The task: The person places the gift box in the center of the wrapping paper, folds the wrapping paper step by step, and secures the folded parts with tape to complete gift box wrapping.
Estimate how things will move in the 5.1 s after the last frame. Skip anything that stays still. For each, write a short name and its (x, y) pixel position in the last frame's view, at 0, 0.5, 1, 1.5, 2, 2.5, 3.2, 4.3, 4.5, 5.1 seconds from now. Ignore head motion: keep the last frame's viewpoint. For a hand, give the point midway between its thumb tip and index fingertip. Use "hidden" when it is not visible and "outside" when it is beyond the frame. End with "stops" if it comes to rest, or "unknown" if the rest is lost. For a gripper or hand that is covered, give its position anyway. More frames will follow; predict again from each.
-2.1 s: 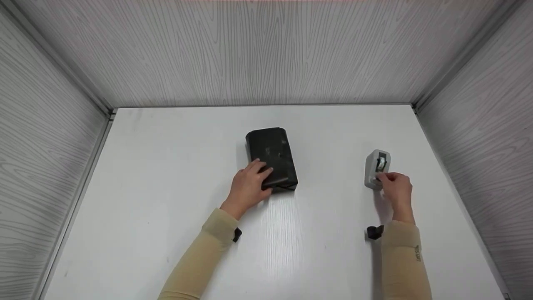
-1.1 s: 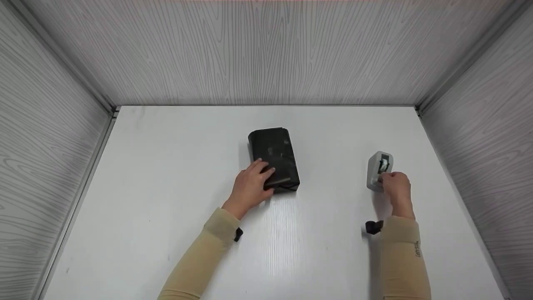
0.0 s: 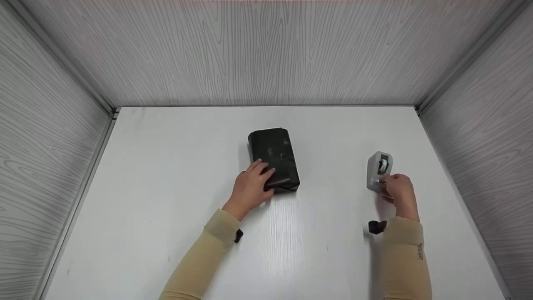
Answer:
piece of clear tape: hidden (381, 181) (381, 185) (381, 187) (380, 188) (383, 190) (348, 196) (279, 193) stops
right hand: (380, 173) (380, 178) (378, 183) (378, 190) (379, 188) (383, 189) (345, 193) (276, 190) stops

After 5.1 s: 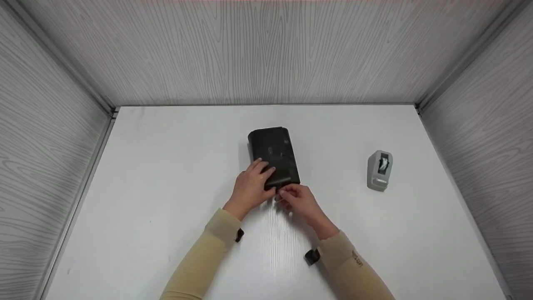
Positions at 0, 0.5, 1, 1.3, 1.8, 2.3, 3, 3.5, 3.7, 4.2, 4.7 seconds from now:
right hand: (276, 189) (275, 186) (275, 187) (276, 188) (275, 187) (276, 187) (275, 190) (282, 182) (286, 174) (283, 170) (287, 173)

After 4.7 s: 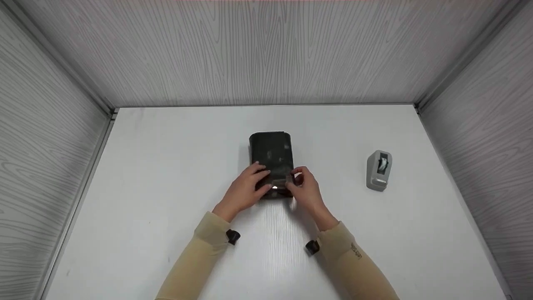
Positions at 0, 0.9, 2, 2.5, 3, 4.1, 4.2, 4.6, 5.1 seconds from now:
left hand: (266, 174) (249, 156) (252, 156) (256, 165) (257, 168) (257, 168) (257, 167) (256, 164) (254, 161)
right hand: (286, 173) (287, 156) (292, 159) (296, 169) (297, 168) (293, 165) stops

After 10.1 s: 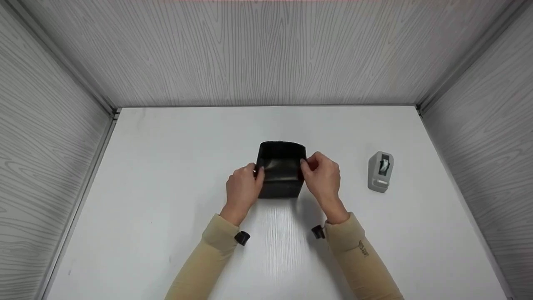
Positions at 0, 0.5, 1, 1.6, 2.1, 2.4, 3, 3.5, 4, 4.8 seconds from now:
right hand: (301, 159) (303, 150) (300, 150) (296, 162) (300, 166) (300, 171) (301, 166) (301, 153) (299, 158) (294, 169)

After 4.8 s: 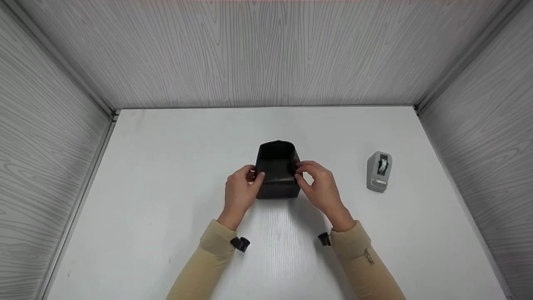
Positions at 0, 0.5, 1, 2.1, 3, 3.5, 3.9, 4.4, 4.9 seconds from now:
right hand: (293, 170) (283, 172) (277, 173) (298, 171) (301, 173) (301, 172) (300, 169) (296, 170) (284, 170)

